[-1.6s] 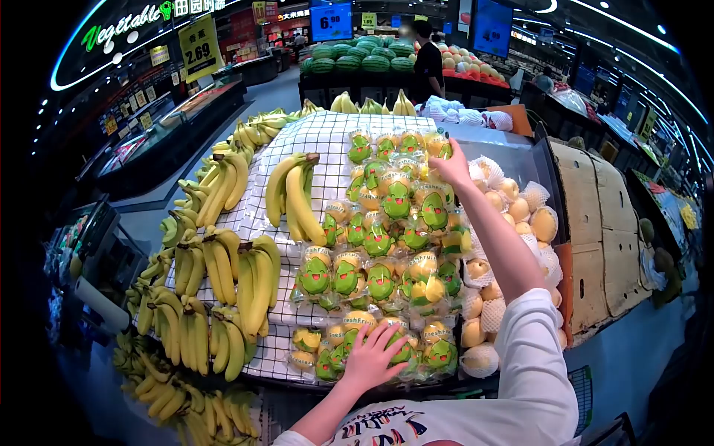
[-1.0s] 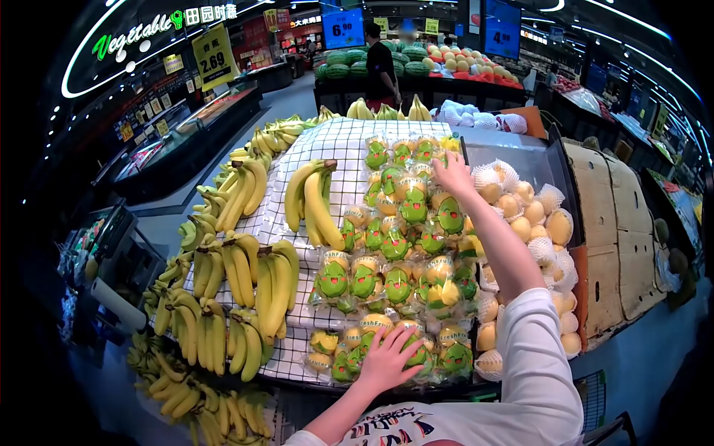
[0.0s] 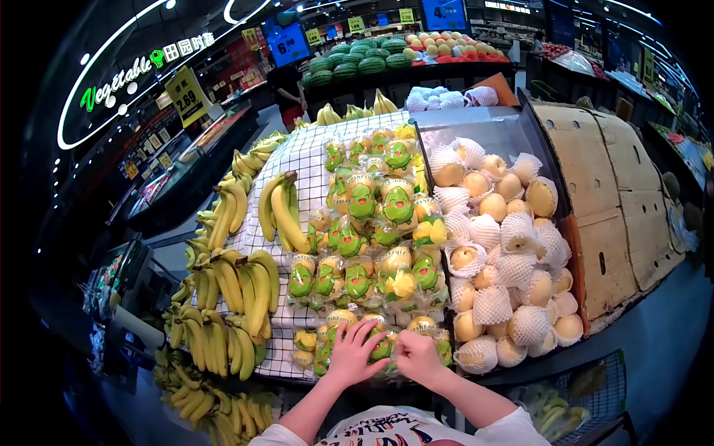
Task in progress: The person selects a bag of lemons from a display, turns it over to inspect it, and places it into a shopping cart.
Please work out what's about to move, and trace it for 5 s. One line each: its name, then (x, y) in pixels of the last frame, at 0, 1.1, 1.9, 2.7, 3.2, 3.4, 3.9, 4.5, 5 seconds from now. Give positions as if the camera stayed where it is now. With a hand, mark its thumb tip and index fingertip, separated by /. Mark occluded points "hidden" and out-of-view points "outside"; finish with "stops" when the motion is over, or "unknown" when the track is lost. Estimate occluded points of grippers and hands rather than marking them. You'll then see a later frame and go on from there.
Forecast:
bag of lemons with green cartoon print: (360, 196) (360, 196) (360, 196) (360, 196) (360, 196) (360, 196) (364, 203) (320, 222) (290, 304)
left hand: (388, 359)/(384, 334) (350, 364)/(355, 349) outside (271, 381)/(288, 403) (326, 196)/(324, 188) (330, 178)/(323, 170) (373, 204)/(358, 172) (322, 210)/(307, 195) (273, 297)/(303, 285)
right hand: (398, 347)/(401, 348) (392, 360)/(386, 356) (390, 343)/(388, 340) (394, 340)/(391, 337) (390, 338)/(388, 333) (390, 337)/(388, 333) (391, 336)/(387, 334) (391, 337)/(391, 330) (321, 350)/(336, 326)

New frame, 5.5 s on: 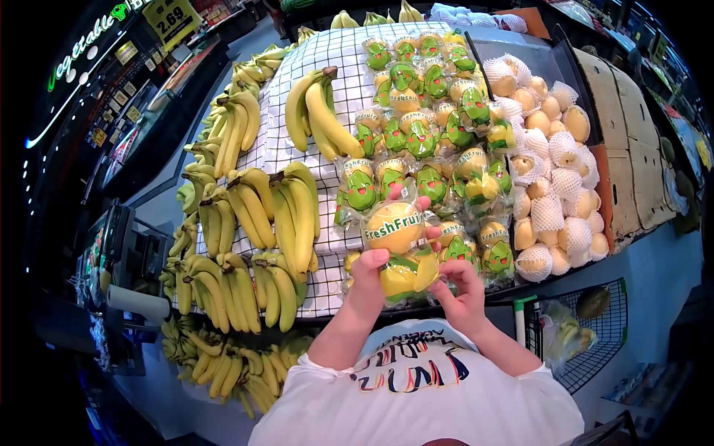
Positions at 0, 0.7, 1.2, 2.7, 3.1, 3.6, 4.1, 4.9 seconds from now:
bag of lemons with green cartoon print: (400, 249) (404, 237) (409, 240) (412, 245) (411, 245) (417, 246) (437, 242) (435, 253)
left hand: (381, 247)/(401, 189) (374, 215)/(422, 205) (378, 220)/(424, 205) (377, 221)/(422, 210) (377, 219)/(423, 211) (392, 236)/(419, 212) (439, 258)/(420, 214) (412, 293)/(410, 291)
right hand: (430, 284)/(437, 272) (440, 281)/(440, 284) (431, 283)/(425, 281) (437, 292)/(436, 301) (433, 298)/(432, 308) (458, 284)/(478, 255) (437, 269)/(458, 223) (465, 237)/(415, 236)

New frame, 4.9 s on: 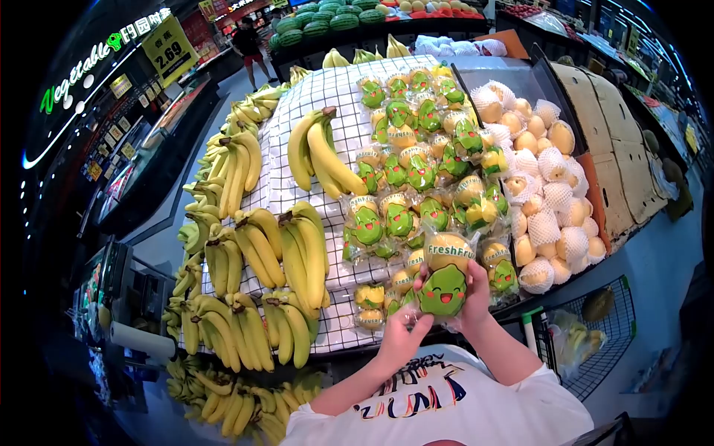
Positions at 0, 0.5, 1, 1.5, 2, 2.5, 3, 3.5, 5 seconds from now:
bag of lemons with green cartoon print: (446, 277) (406, 295) (425, 220) (414, 111) (416, 124) (426, 133) stops
bag of lemons with green cartoon print: (422, 265) (422, 265) (422, 265) (422, 265) (422, 265) (422, 265) (422, 265) (422, 265) (496, 328)
left hand: (428, 317)/(426, 315) (386, 339)/(397, 347) (377, 333)/(377, 348) (372, 342)/(369, 348) (364, 337)/(370, 330) (362, 337)/(367, 334) (392, 318)/(389, 304) (441, 294)/(417, 241) (509, 336)/(487, 295)
right hand: (474, 258)/(428, 263) (427, 278)/(379, 281) (425, 216)/(434, 198) (413, 123)/(423, 99) (402, 127)/(415, 104) (420, 243)/(428, 249) (424, 349)/(433, 364) (461, 350)/(468, 357) (528, 353)/(503, 326)

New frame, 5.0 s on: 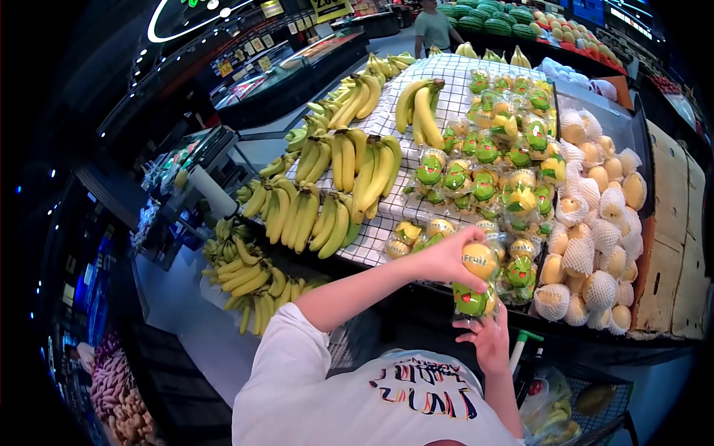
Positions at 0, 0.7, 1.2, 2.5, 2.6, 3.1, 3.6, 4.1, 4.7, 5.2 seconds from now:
bag of lemons with green cartoon print: (476, 279) (466, 321) (450, 315) (458, 314) (459, 314) (452, 318) (451, 313) (463, 315) (477, 317) (472, 314)
left hand: (482, 288)/(483, 244) (468, 303)/(480, 298) (445, 297)/(457, 278) (448, 278)/(460, 274) (449, 278)/(462, 274) (443, 281)/(458, 273) (440, 271)/(456, 268) (452, 272)/(465, 273) (475, 280)/(486, 278) (472, 278)/(481, 280)
right hand: (492, 326)/(489, 296) (467, 342)/(469, 319) (463, 343)/(461, 343) (475, 342)/(475, 349) (476, 341)/(476, 348) (469, 346)/(471, 350) (461, 345)/(456, 344) (459, 352)/(452, 353) (471, 359)/(464, 352) (465, 353)/(457, 354)

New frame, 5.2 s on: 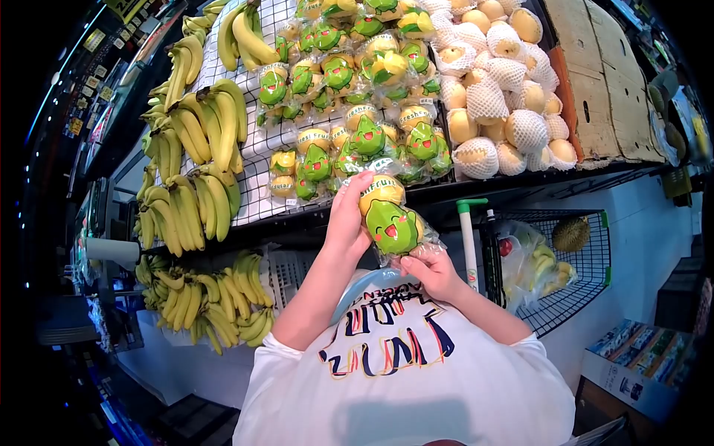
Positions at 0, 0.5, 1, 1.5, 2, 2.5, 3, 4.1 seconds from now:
bag of lemons with green cartoon print: (388, 214) (386, 213) (393, 222) (410, 229) (421, 227) (411, 225) (382, 222) (372, 226)
left hand: (364, 176)/(377, 172) (364, 176)/(382, 176) (369, 177)/(381, 177) (386, 185)/(396, 183) (387, 205)/(403, 179) (380, 202)/(398, 182) (361, 210)/(396, 183) (331, 217)/(387, 177)
right hand: (403, 262)/(396, 267) (405, 259)/(400, 269) (432, 220)/(387, 229) (438, 229)/(395, 239) (453, 230)/(407, 238) (433, 246)/(408, 220) (408, 257)/(412, 231) (408, 266)/(413, 250)

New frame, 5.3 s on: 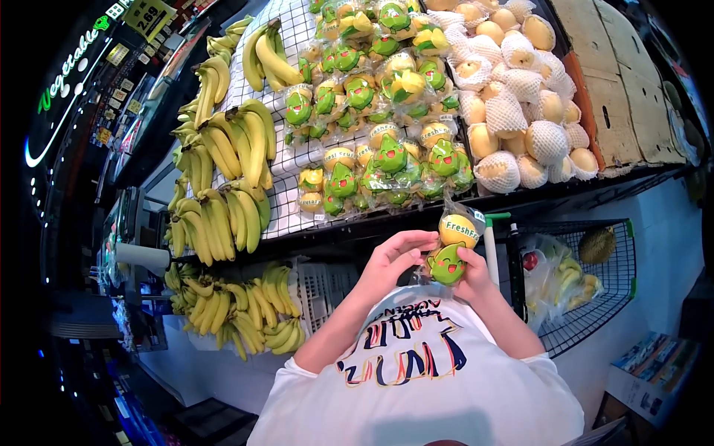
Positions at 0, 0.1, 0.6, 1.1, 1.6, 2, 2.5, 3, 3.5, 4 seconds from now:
bag of lemons with green cartoon print: (453, 249) (448, 249) (419, 232) (475, 241) (494, 262) (480, 258) (390, 193) (303, 96) (305, 43) (310, 36)
left hand: (417, 251)/(427, 232) (408, 245)/(419, 234) (428, 255)/(411, 220) (455, 261)/(452, 220) (424, 234)/(409, 242) (428, 208)/(416, 235) (349, 204)/(355, 193) (346, 195)/(349, 175) (337, 195)/(340, 173) (343, 197)/(348, 175)
right hand: (455, 252)/(435, 238) (451, 255)/(435, 238) (447, 260)/(437, 224) (478, 240)/(460, 224) (507, 264)/(479, 243) (502, 255)/(466, 227) (416, 183)/(385, 166) (298, 115)/(307, 72) (299, 59)/(301, 31) (294, 66)/(298, 43)

